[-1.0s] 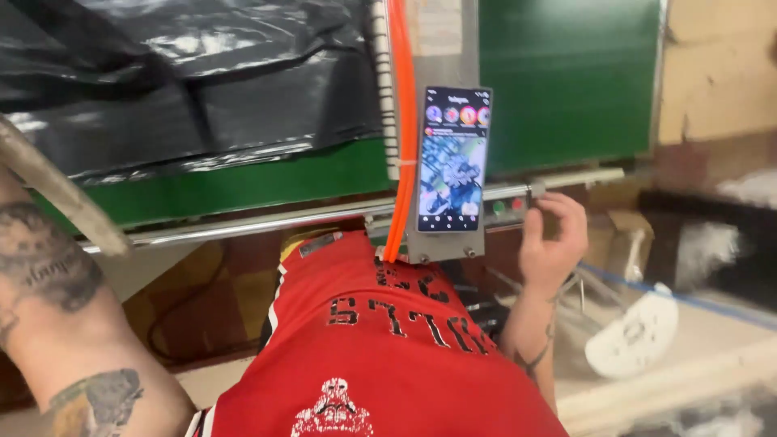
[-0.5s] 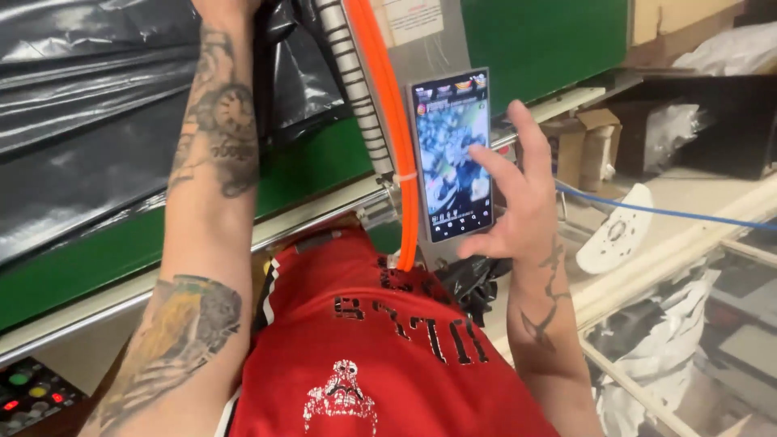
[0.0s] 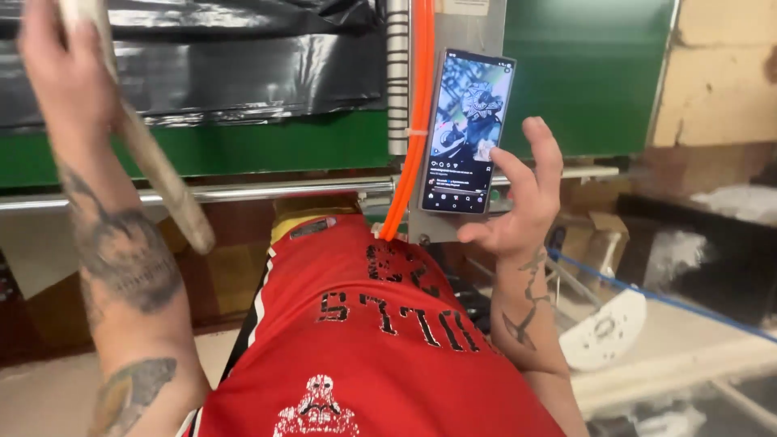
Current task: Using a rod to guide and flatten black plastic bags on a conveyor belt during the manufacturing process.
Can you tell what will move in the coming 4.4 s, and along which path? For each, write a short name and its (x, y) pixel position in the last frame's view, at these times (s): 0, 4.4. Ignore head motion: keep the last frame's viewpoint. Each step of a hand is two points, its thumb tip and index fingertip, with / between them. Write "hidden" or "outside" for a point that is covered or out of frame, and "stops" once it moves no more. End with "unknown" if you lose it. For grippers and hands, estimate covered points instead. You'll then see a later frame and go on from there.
long white wrapped rod: (121, 109) (236, 40)
left hand: (82, 54)/(69, 11) outside
right hand: (457, 240)/(490, 153) (472, 221)/(508, 150)

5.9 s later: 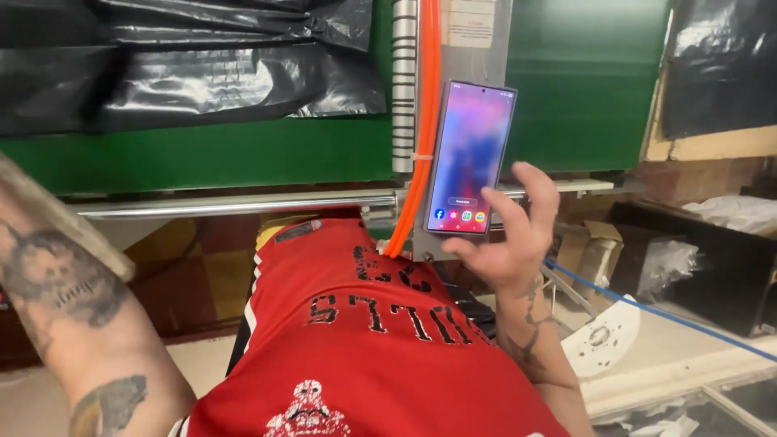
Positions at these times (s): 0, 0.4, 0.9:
long white wrapped rod: hidden outside (195, 41)
right hand: (445, 251)/(487, 195) (449, 255)/(491, 192) (472, 254)/(504, 196)

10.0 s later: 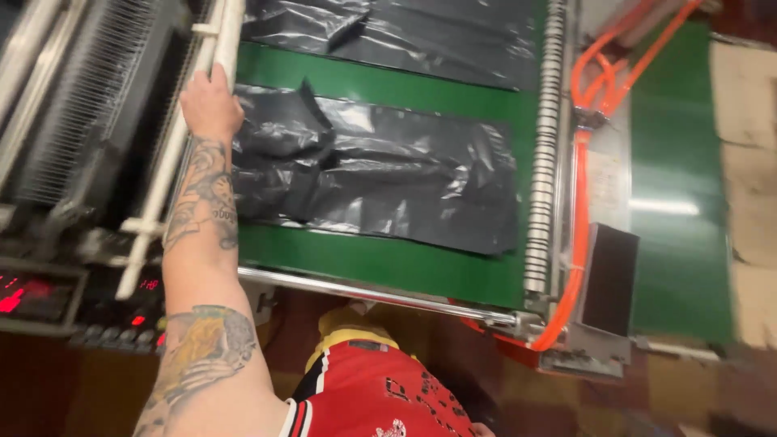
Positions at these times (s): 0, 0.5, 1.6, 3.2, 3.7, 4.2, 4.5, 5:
long white wrapped rod: (226, 55) (461, 114) (220, 98) (223, 151) (339, 155) (441, 159) (324, 172) (216, 96)
left hand: (238, 99)/(220, 70) (463, 104)/(460, 98) (232, 126)/(209, 98) (228, 152)/(212, 137) unknown

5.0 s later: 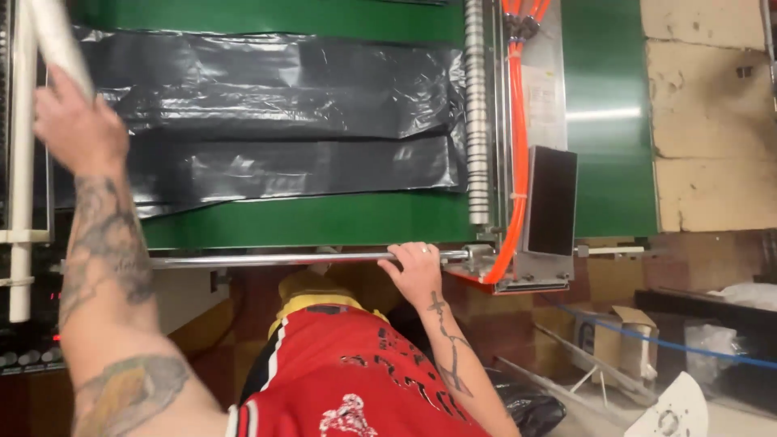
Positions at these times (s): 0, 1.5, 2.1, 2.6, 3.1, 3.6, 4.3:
long white wrapped rod: (67, 61) (256, 181) (184, 102) (324, 44) (394, 91) (338, 121) (114, 97)
left hand: (103, 99)/(50, 66) (326, 259)/(312, 248) (152, 196)/(132, 161) (206, 216)/(176, 199) (208, 263)/(193, 236) (207, 265)/(192, 230) (210, 255)/(180, 232)
right hand: (380, 262)/(390, 253) (384, 337)/(388, 328) (278, 257)/(287, 233) (324, 132)/(344, 129) (366, 171)/(379, 153) (334, 233)/(348, 194) (94, 116)/(102, 87)

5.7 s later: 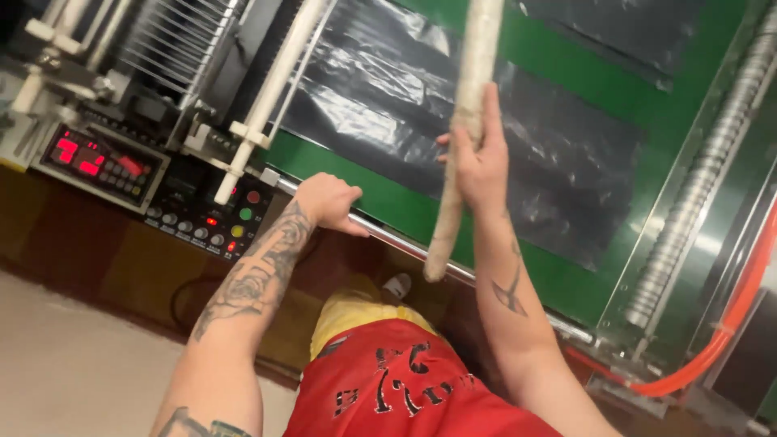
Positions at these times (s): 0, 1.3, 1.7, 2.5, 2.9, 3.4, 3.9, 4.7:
long white wrapped rod: (471, 109) (581, 141) (440, 73) (536, 103) (613, 178) (362, 145) (396, 16) (514, 138)
left hand: (366, 240)/(346, 204) (361, 235)/(357, 188) (362, 236)/(353, 191) (364, 241)/(345, 200) (360, 237)/(352, 194) (381, 167)/(352, 122) (399, 39)/(386, 1) (516, 150)/(516, 119)
right hand: (459, 130)/(494, 88) (563, 148)/(600, 136) (434, 82)/(455, 41) (534, 101)/(550, 82) (612, 168)/(639, 153) (497, 253)/(509, 265) (501, 253)/(523, 237) (508, 251)/(529, 240)

